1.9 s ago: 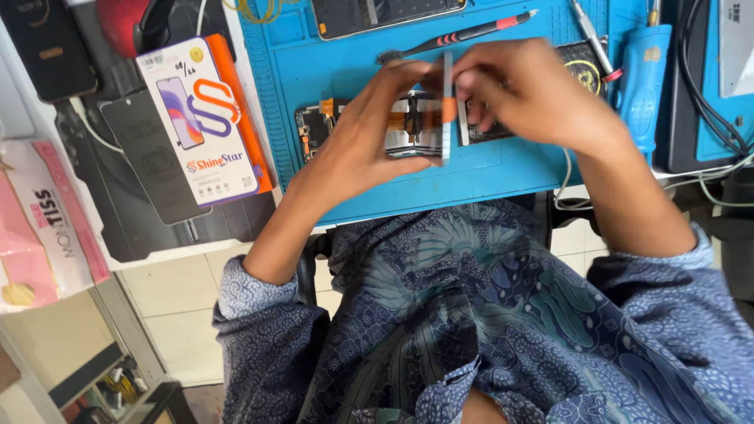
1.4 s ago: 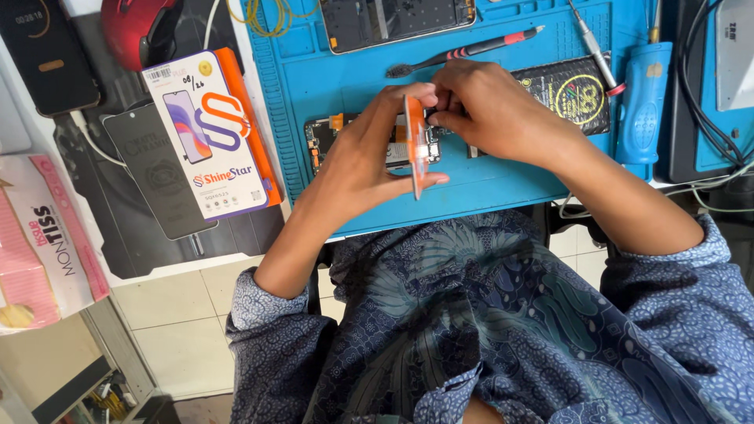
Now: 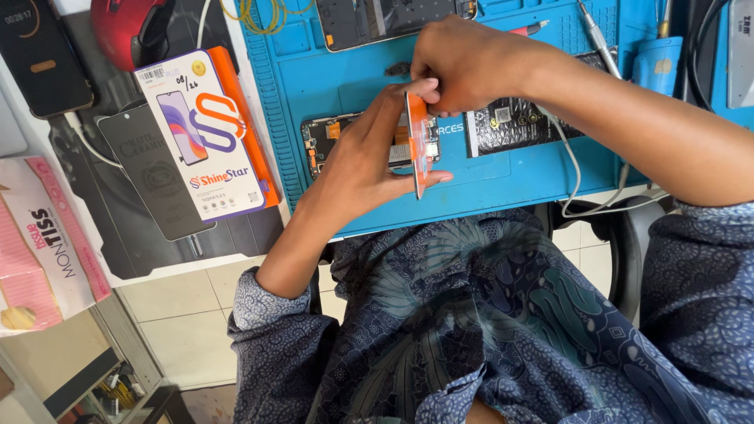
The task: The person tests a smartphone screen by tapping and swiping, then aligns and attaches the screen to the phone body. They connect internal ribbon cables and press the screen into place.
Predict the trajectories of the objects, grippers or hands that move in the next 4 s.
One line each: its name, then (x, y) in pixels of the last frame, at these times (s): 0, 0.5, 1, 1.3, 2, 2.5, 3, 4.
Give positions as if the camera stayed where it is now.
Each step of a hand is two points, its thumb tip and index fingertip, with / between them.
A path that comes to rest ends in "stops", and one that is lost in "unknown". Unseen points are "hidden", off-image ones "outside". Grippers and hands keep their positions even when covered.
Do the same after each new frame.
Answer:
right hand: (445, 103)/(440, 98) (434, 108)/(438, 93) (429, 111)/(440, 96) (432, 109)/(447, 95) (430, 110)/(439, 99) (443, 106)/(438, 101) (432, 105)/(435, 94) (428, 111)/(433, 104)

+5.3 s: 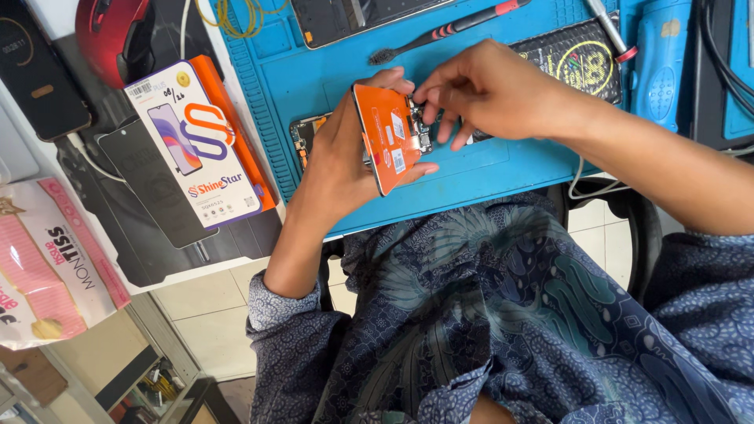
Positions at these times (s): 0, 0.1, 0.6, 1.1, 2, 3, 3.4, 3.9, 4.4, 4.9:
left hand: (435, 170)/(392, 74) (435, 168)/(394, 74) (433, 168)/(392, 71) (434, 170)/(393, 72) (434, 170)/(392, 72) (434, 166)/(398, 80) (435, 167)/(401, 88) stops
right hand: (432, 96)/(420, 103) (433, 97)/(416, 102) (431, 85)/(413, 102) (430, 90)/(411, 107) (428, 72)/(413, 99) (430, 72)/(415, 96) (428, 76)/(414, 97) (422, 95)/(414, 104) (426, 103)/(420, 96) (426, 110)/(423, 102)

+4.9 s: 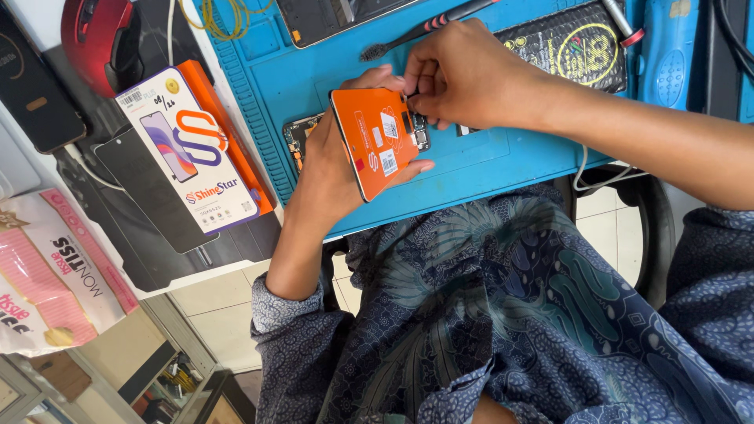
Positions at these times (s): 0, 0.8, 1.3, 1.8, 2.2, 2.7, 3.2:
phone screen with orange protective film: (373, 141) (373, 141) (372, 140) (365, 142) (331, 140) (193, 174) (276, 90)
left hand: (431, 165)/(392, 87) (430, 164)/(396, 100) (429, 162)/(396, 97) (425, 165)/(392, 105) (415, 166)/(345, 71) (353, 233)/(274, 93) (440, 151)/(416, 109)
right hand: (422, 105)/(419, 96) (414, 97)/(413, 94) (419, 89)/(411, 87) (429, 95)/(418, 84) (436, 98)/(425, 77) (444, 163)/(406, 56) (534, 154)/(502, 53)

